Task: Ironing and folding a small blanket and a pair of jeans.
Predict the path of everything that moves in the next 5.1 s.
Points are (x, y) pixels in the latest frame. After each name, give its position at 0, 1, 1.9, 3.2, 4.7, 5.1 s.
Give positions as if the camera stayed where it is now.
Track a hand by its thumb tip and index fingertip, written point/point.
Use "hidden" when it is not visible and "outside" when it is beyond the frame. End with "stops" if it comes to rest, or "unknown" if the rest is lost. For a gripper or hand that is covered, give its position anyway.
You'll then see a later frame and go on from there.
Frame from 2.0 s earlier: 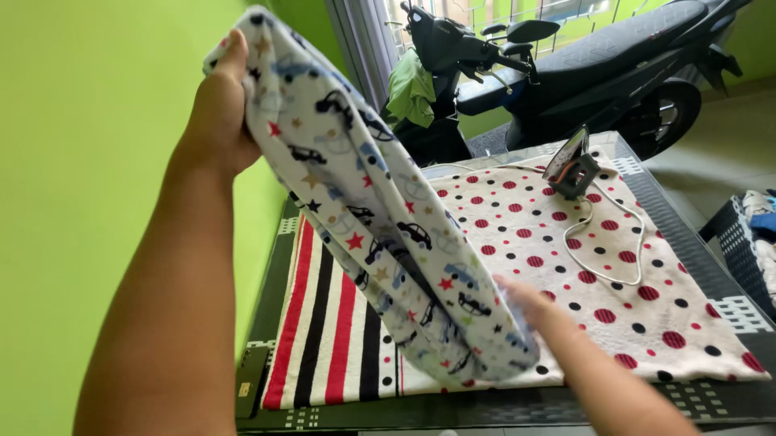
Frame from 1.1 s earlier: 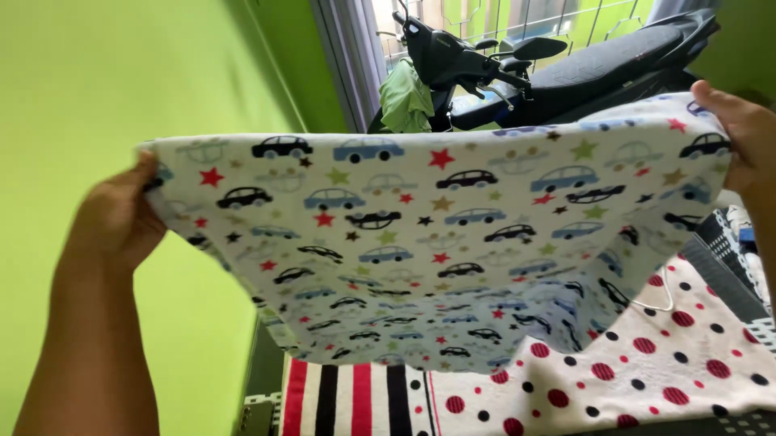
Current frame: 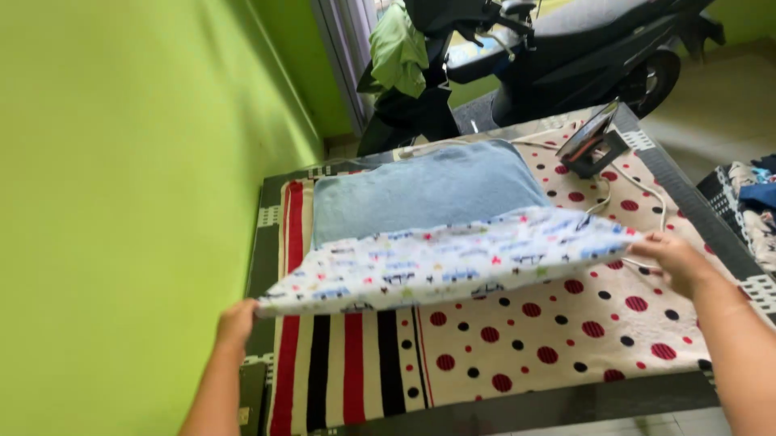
car-print blanket with blue backing: (430, 230) (435, 249) (439, 276) (425, 266) (440, 267) (444, 277)
left hand: (253, 301)/(259, 305) (274, 364)/(273, 368) (302, 315)/(295, 310) (313, 203)/(302, 187) (289, 383)/(287, 382) (298, 415)/(298, 413)
right hand: (630, 245)/(629, 245) (642, 279)/(638, 283) (552, 244)/(559, 236) (487, 165)/(501, 144) (636, 303)/(637, 304) (645, 336)/(650, 336)

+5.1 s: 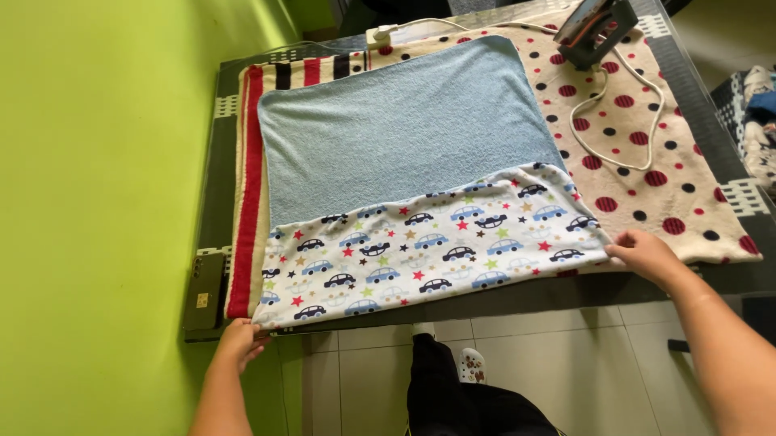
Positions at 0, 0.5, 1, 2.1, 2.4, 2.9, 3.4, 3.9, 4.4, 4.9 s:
car-print blanket with blue backing: (410, 191) (416, 190) (397, 152) (390, 123) (385, 110) (400, 122) (387, 106) stops
left hand: (259, 325)/(260, 323) (277, 337)/(291, 298) (224, 214)/(228, 213) (241, 116)/(240, 121) (248, 144)/(250, 160) (269, 190)/(266, 203) (386, 142)/(372, 118) (434, 135)/(424, 109) (435, 135)/(428, 109) (455, 102)/(440, 79)
right hand: (606, 250)/(612, 251) (594, 260)/(583, 246) (576, 136)/(572, 135) (506, 44)/(515, 47) (445, 82)/(457, 54) (404, 142)/(403, 119) (445, 109)/(449, 88) (486, 116)/(487, 92) (477, 102)/(491, 75) (464, 64)/(470, 47)

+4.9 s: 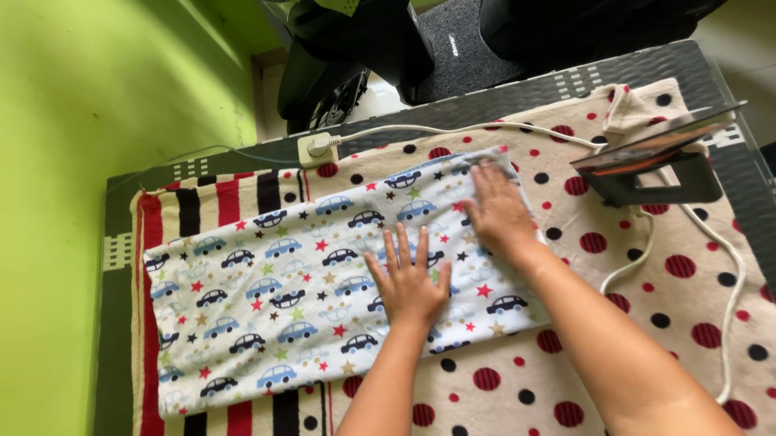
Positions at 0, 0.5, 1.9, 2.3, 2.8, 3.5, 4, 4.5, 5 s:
clothes iron with white cord: (655, 161) (655, 161) (494, 220) (502, 203) (356, 260) (251, 287) (249, 336) (235, 328) (271, 316)
left hand: (448, 263)/(423, 229) (447, 264)/(425, 228) (421, 293)/(393, 266) (422, 294)/(392, 267) (266, 352)/(232, 336) (208, 355)/(205, 359) (192, 262)/(186, 271) (183, 250)/(184, 259) (189, 265)/(176, 253)
right hand: (458, 204)/(465, 173) (471, 268)/(481, 229) (481, 210)/(497, 197) (490, 192)/(512, 178) (327, 268)/(338, 245) (218, 290)/(237, 270) (233, 363)/(239, 335) (218, 347)/(227, 322) (257, 325)/(274, 304)

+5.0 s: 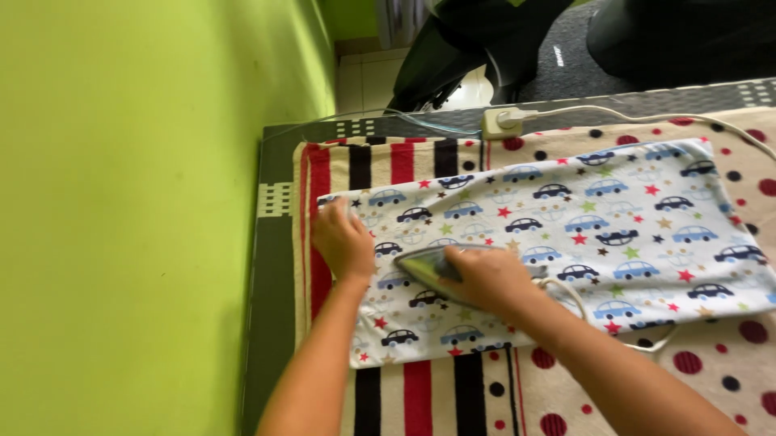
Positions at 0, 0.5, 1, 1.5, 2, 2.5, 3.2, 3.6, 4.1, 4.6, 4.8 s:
car-print blanket with blue backing: (540, 248) (540, 248) (540, 248) (540, 248) (540, 248) (541, 251) (489, 256) (479, 255) (466, 251) (466, 248) (478, 251)
clothes iron with white cord: (458, 272) (594, 292) outside outside outside outside stops
left hand: (352, 213)/(342, 198) (496, 249)/(488, 222) (553, 280)/(538, 238) (674, 287)/(657, 250) (688, 321)/(685, 276) (691, 286)/(682, 280) (519, 228)/(530, 227) (545, 269)/(534, 268) (525, 220)/(510, 225) (520, 195)/(504, 188) (554, 268)/(528, 258)
right hand: (437, 281)/(451, 262) (589, 283)/(603, 270) outside outside outside (690, 237)/(699, 230) (555, 260)/(563, 214) (580, 238)/(580, 212) (551, 230)/(551, 196) stops

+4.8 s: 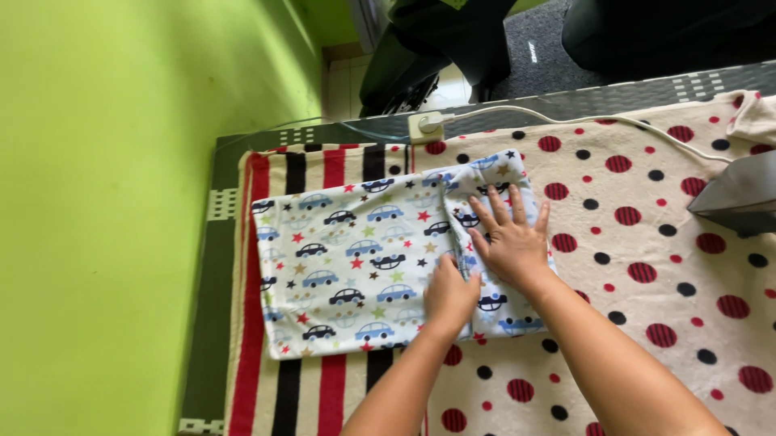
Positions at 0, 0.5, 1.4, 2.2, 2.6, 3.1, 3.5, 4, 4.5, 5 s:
car-print blanket with blue backing: (403, 257) (413, 259) (411, 272) (458, 258) (457, 258) (456, 253) (456, 253) (456, 253) (454, 248) (452, 262)
left hand: (478, 272)/(455, 262) (388, 312)/(379, 307) (334, 349)/(328, 330) (530, 345)/(542, 319) (535, 358)/(552, 328) (444, 239)/(428, 208) (453, 245)/(430, 212) (430, 317)/(401, 286) (413, 326)/(388, 320) (561, 343)/(552, 319)
right hand: (471, 233)/(474, 199) (471, 301)/(474, 263) (312, 253)/(295, 207) (497, 193)/(509, 176) (507, 183)/(506, 171) (453, 220)/(453, 184) (483, 214)/(493, 177) (516, 296)/(520, 260) (530, 297)/(548, 306) (761, 250)/outside

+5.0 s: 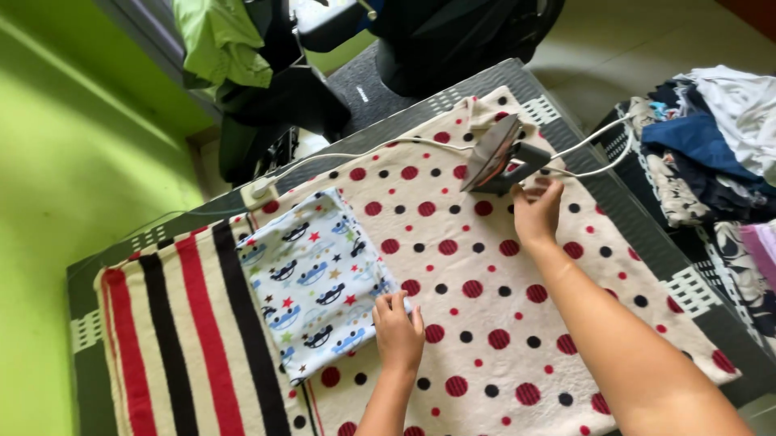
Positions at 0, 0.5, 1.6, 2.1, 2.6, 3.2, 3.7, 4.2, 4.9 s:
car-print blanket with blue backing: (318, 285) (318, 285) (318, 285) (318, 285) (318, 285) (329, 279) (303, 272) (304, 309) (293, 341)
clothes iron with white cord: (503, 160) (438, 174) (353, 325) (300, 253) (317, 236) (386, 219) (433, 218) (391, 217) (267, 372)
left hand: (417, 307)/(404, 292) (380, 319)/(377, 310) (301, 364)/(292, 367) (373, 326)/(365, 294) (374, 323)/(368, 290) (414, 321)/(390, 287) (358, 255)/(356, 243) (195, 329)/(191, 301) (290, 411)/(296, 413)
right hand: (513, 186)/(535, 181) (451, 184)/(454, 166) (327, 341)/(335, 323) (279, 268)/(279, 245) (287, 234)/(296, 218) (366, 207)/(380, 194) (412, 204)/(433, 193) (364, 205)/(386, 189) (229, 381)/(242, 360)

